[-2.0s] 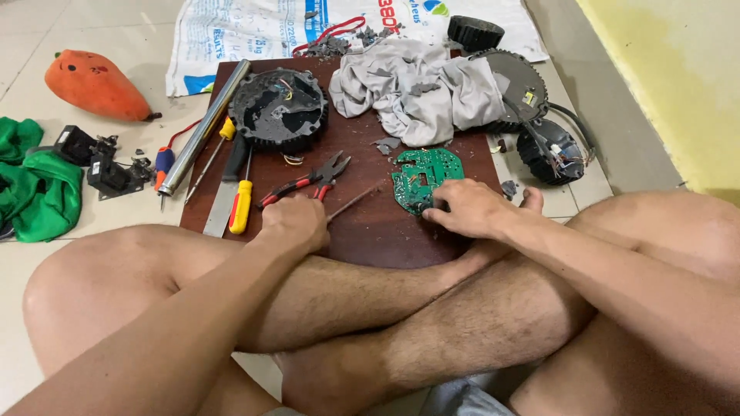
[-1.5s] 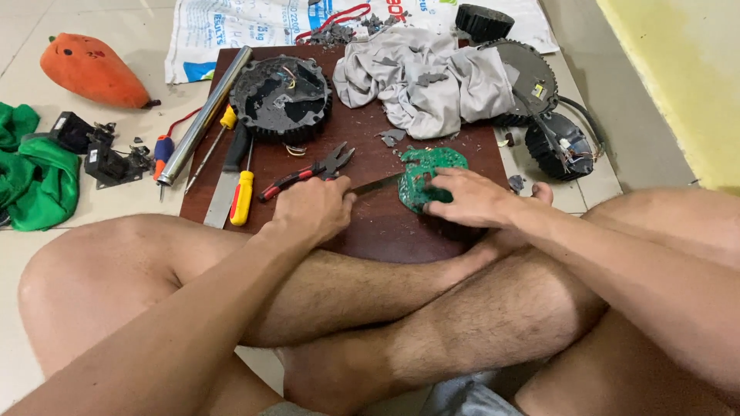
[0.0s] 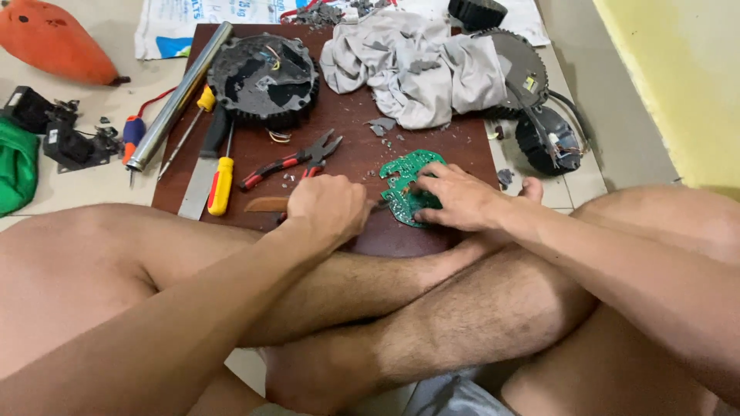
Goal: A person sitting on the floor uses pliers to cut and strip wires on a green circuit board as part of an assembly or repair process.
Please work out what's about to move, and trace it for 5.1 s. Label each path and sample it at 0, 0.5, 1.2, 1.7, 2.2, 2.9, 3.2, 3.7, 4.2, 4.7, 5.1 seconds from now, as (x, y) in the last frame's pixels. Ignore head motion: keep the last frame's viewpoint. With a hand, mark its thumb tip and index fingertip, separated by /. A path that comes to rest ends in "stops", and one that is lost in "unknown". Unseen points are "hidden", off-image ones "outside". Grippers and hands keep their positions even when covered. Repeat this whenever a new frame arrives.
knife with wooden handle: (324, 205) (328, 204) (324, 208) (326, 210) (324, 219) (323, 219) (325, 219) (344, 212) (324, 200) (348, 224) (342, 224)
left hand: (357, 203)/(344, 210) (352, 204)/(347, 212) (344, 201)/(344, 212) (364, 203)/(345, 209) (361, 210)/(347, 215) (364, 211)/(346, 214) (365, 212)/(349, 217) (375, 211)/(362, 218) (356, 193)/(343, 200) (333, 195)/(327, 186) (281, 175)/(267, 161)
right hand: (416, 216)/(414, 192) (414, 217)/(414, 194) (413, 215)/(415, 195) (419, 227)/(423, 194) (415, 217)/(429, 184) (412, 218)/(431, 184) (413, 217)/(430, 184) (424, 227)/(419, 177) (418, 195)/(428, 187) (409, 188)/(421, 190) (417, 195)/(433, 201)

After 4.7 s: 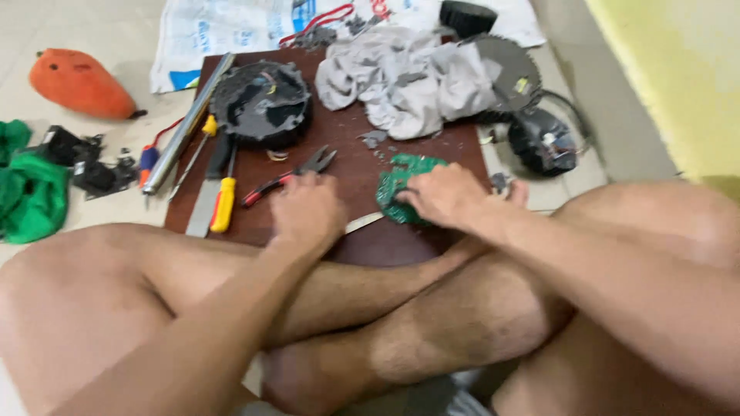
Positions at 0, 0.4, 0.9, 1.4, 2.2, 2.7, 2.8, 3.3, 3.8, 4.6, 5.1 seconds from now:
green circuit board: (413, 187) (416, 197) (416, 198) (413, 200) (438, 155) (466, 154) (469, 153) (483, 136) (460, 165) (456, 152) (415, 131)
red and black pliers: (297, 174) (284, 175) (326, 193) (344, 197) (370, 188) (387, 214) (399, 216) (418, 195) (398, 204) (383, 199) (408, 197)
short black cable: hidden hidden hidden hidden (414, 95) (376, 155) (377, 156) (409, 88) (407, 120) (404, 102) (359, 124)
left hand: (328, 203)/(322, 195) (278, 184)/(265, 172) (316, 208)/(313, 185) (333, 200)/(337, 180) (361, 203)/(358, 192) (397, 229)/(396, 239) (408, 233)/(403, 236) (411, 220)/(395, 183) (370, 216)/(396, 179) (375, 216)/(361, 207) (426, 217)/(423, 222)
right hand: (402, 194)/(414, 196) (406, 201)/(423, 207) (414, 202)/(424, 202) (397, 185)/(409, 191) (467, 120)/(475, 148) (467, 151)/(478, 141) (464, 146)/(477, 138) (481, 146)/(481, 128) (477, 153)/(470, 150) (468, 150)/(460, 143) (427, 217)/(410, 220)

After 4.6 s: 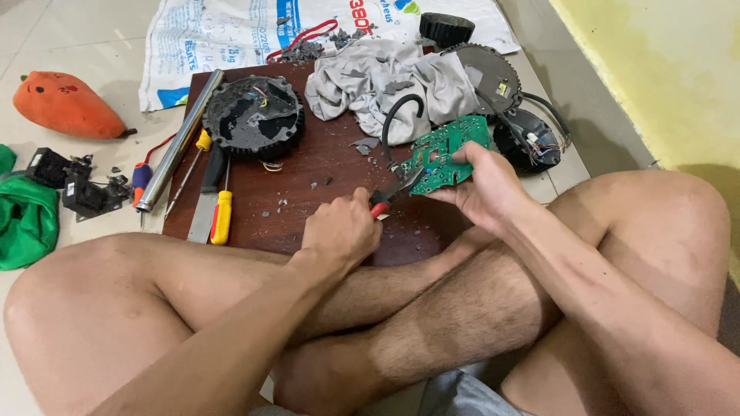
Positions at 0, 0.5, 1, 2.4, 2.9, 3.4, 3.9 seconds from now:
green circuit board: (445, 155) (405, 138) (415, 138) (413, 185) (400, 170) (398, 208) (393, 206)
red and black pliers: (378, 206) (401, 202) (417, 189) (327, 200) stops
short black cable: (391, 111) (349, 135) (359, 131) (312, 163) stops
left hand: (371, 223)/(358, 215) (421, 220)/(419, 226) (426, 203)/(415, 205) (322, 212)/(308, 204) (334, 191)/(321, 193) (333, 200)/(332, 200) (336, 206)/(336, 206)
right hand: (456, 152)/(449, 146) (419, 219)/(405, 224) (393, 227)/(392, 223) (424, 199)/(459, 168) (428, 187)/(421, 171) (417, 205)/(444, 183) (408, 191)/(417, 196)

